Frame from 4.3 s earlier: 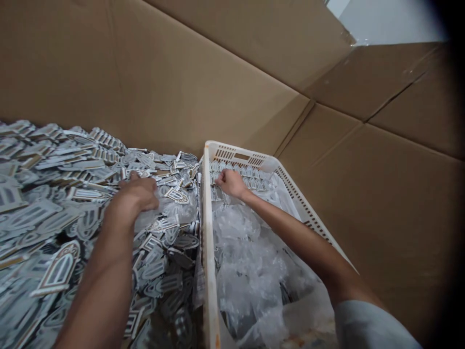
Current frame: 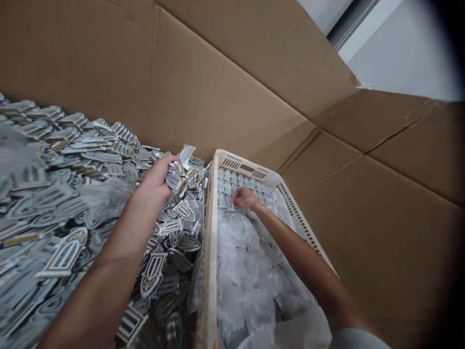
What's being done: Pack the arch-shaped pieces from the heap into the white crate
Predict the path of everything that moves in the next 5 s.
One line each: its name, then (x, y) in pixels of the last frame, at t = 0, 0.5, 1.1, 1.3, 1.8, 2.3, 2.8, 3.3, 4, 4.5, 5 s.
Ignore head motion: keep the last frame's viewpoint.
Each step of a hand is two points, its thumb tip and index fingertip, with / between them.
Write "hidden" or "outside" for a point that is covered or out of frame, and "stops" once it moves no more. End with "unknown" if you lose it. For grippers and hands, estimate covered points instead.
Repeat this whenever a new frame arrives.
white arch-shaped piece: (187, 153) (212, 173) (241, 192) (242, 201) (239, 201) stops
white arch-shaped piece: hidden hidden hidden (199, 183) (196, 174) (208, 175) (223, 179) (249, 202) (246, 206) stops
right hand: (232, 202)/(233, 200) (220, 169)/(218, 158) (243, 193)/(248, 194) (243, 202)/(246, 197) (237, 193)/(242, 195) (213, 171)/(207, 165) (227, 179)/(235, 176) (249, 207)/(252, 211) (249, 212)/(250, 212) (253, 204)/(255, 210) (245, 208)/(249, 211)

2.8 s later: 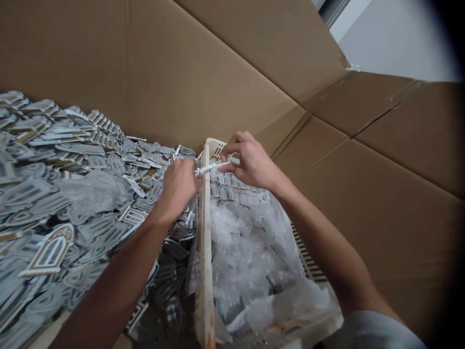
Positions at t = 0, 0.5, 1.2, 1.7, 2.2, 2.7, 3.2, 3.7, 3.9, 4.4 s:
white arch-shaped piece: (214, 168) (242, 191) (239, 195) (241, 194) (238, 194) (237, 195) hidden hidden hidden (238, 194)
white arch-shaped piece: hidden hidden (200, 174) (200, 175) (201, 177) (202, 175) (208, 175) (215, 168) (221, 164) (251, 175)
white arch-shaped piece: hidden hidden hidden hidden hidden hidden (191, 191) (194, 197) (200, 200) (197, 199)
left hand: (201, 179)/(198, 177) (192, 168)/(191, 166) (197, 161)/(198, 163) (197, 161)/(198, 164) (196, 162)/(199, 165) (197, 161)/(199, 165) (199, 164)/(203, 166) (210, 161)/(213, 166) (217, 162)/(219, 177) (219, 162)/(217, 176)
right hand: (217, 167)/(226, 164) (241, 196)/(245, 199) (242, 201)/(243, 200) (245, 192)/(248, 199) (237, 197)/(242, 200) (236, 198)/(238, 200) (222, 172)/(221, 174) (217, 172)/(214, 165) (222, 163)/(222, 156) (252, 170)/(252, 176)

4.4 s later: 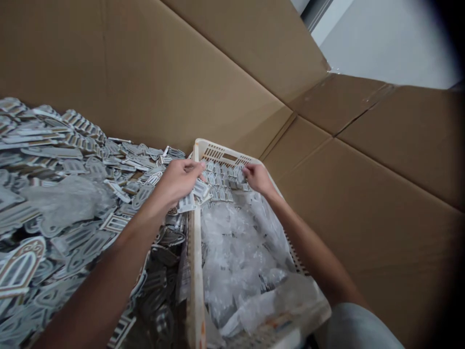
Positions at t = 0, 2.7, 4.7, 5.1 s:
white arch-shaped piece: (241, 175) (246, 200) (238, 197) (238, 197)
white arch-shaped piece: (201, 190) (199, 175) (200, 194) (220, 188)
white arch-shaped piece: (186, 203) (183, 193) hidden (187, 167)
left hand: (207, 164)/(207, 178) (198, 169)/(198, 167) (201, 166)/(199, 167) (200, 164)/(196, 161)
right hand: (242, 170)/(242, 177) (242, 202)/(247, 202) (239, 186)/(243, 194) (224, 193)/(229, 196)

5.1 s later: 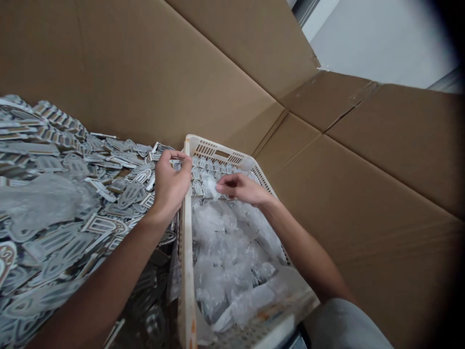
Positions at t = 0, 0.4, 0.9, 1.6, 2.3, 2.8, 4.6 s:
white arch-shaped piece: (211, 185) (248, 183) (248, 194) (244, 194) hidden hidden (240, 195)
white arch-shaped piece: (176, 164) (170, 160) (168, 161) (174, 161) (196, 171) (224, 172) (205, 218)
left hand: (190, 161)/(186, 158) (186, 160)/(179, 153) (179, 154)/(178, 154) (185, 158)/(184, 157) (190, 145)/(199, 149) (205, 162)/(201, 169) (179, 152)/(183, 165)
right hand: (215, 189)/(220, 193) (256, 190)/(256, 192) (254, 199)/(255, 199) (245, 194)/(243, 193) (202, 175)/(204, 178) (222, 168)/(226, 176) (205, 223)/(208, 222)

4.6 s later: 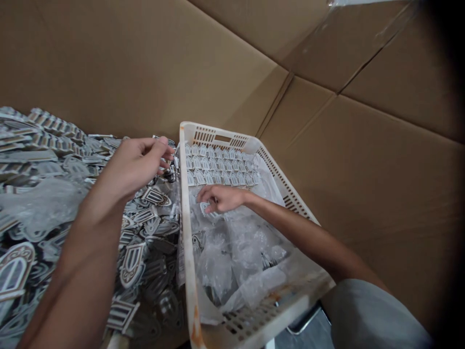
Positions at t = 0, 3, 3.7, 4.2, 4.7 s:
white arch-shaped piece: hidden hidden hidden (92, 140) (116, 120)
bunch of white arch-shaped pieces: hidden hidden hidden (96, 157) (113, 154)
left hand: (166, 140)/(174, 154) (61, 146)/(84, 160) (65, 133)/(85, 139) (75, 133)/(105, 136) (97, 134)/(111, 134)
right hand: (208, 211)/(211, 210) (114, 235)/(111, 202) unknown

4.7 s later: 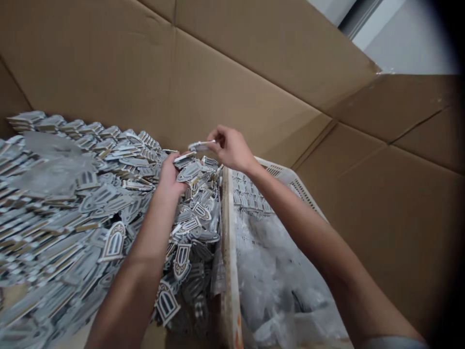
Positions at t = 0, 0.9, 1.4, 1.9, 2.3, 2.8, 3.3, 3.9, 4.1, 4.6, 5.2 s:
white arch-shaped piece: (202, 145) (240, 214) stops
white arch-shaped piece: hidden (192, 170) (212, 176) (227, 189) (256, 209) (248, 215) stops
white arch-shaped piece: hidden hidden hidden (206, 154) (202, 152) (225, 165) (232, 174) (260, 212) (257, 217) stops
white arch-shaped piece: hidden hidden hidden (205, 165) (201, 164) (217, 174) (217, 172) (217, 170) (217, 170) (219, 172) (240, 182)
bunch of white arch-shaped pieces: (187, 167) (188, 166) (210, 171) (205, 174) (202, 172) (212, 184) (219, 193) (217, 187) (217, 187) (216, 190) (228, 203)
left hand: (183, 152)/(190, 153) (186, 149)/(193, 152) (211, 157)/(213, 155) (201, 154)/(200, 147) (199, 151)/(197, 146) (222, 161)/(224, 158) (241, 178)/(237, 171) (232, 177)/(229, 170) (233, 177)/(228, 170) (233, 178)/(230, 171) (248, 195)/(254, 178)
right hand: (207, 145)/(209, 144) (241, 214)/(248, 207) (236, 178)/(238, 185) (231, 194)/(240, 196) (253, 210)/(262, 218) (246, 207)/(256, 214) (238, 184)/(244, 182) (261, 217)/(266, 219) (254, 216)/(261, 220) (255, 215)/(261, 217) (247, 185)/(246, 177)

